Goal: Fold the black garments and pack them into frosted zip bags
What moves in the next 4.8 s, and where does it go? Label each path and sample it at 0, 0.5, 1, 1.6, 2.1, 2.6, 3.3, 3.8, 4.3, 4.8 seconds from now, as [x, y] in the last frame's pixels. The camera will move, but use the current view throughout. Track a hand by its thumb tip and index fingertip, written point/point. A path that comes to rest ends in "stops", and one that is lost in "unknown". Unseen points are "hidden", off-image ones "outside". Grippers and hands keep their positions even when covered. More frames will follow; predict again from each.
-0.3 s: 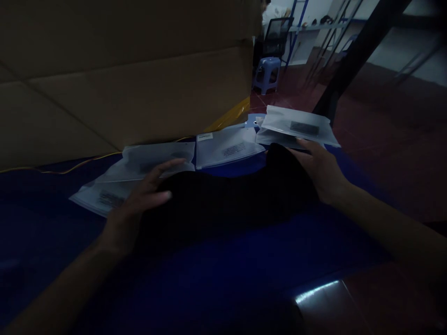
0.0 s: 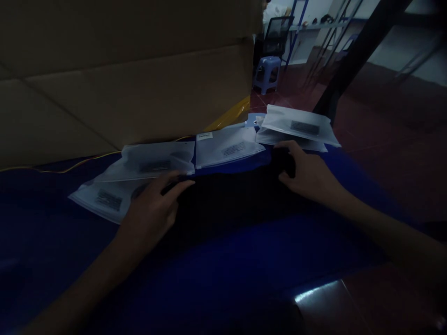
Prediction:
black garment: [229, 202] [229, 203] [232, 200] [237, 199] [252, 204] [225, 216] [219, 220] [235, 202] [234, 204] [239, 198]
left hand: [175, 196]/[194, 180] [215, 227]/[226, 191] [211, 226]/[220, 191] [208, 225]/[222, 194] [213, 232]/[233, 205] unknown
right hand: [281, 173]/[274, 148] [257, 205]/[239, 183] [258, 195]/[243, 174] [266, 179]/[271, 175] [282, 179]/[270, 168] [275, 197]/[240, 164] [246, 239]/[224, 212] [255, 199]/[245, 192] [252, 205]/[236, 184] [257, 189]/[255, 161]

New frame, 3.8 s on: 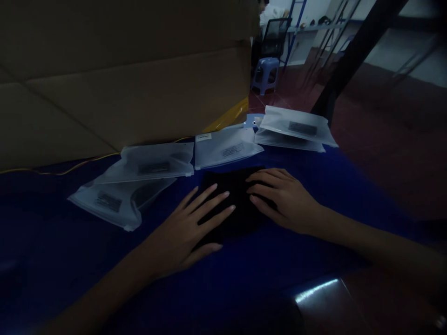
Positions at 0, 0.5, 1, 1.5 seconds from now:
left hand: [221, 245]/[235, 209] [215, 243]/[229, 217] [217, 241]/[232, 225] [215, 230]/[227, 229]
right hand: [253, 200]/[244, 193] [250, 205]/[235, 185] [256, 190]/[254, 161] [251, 232]/[237, 215]

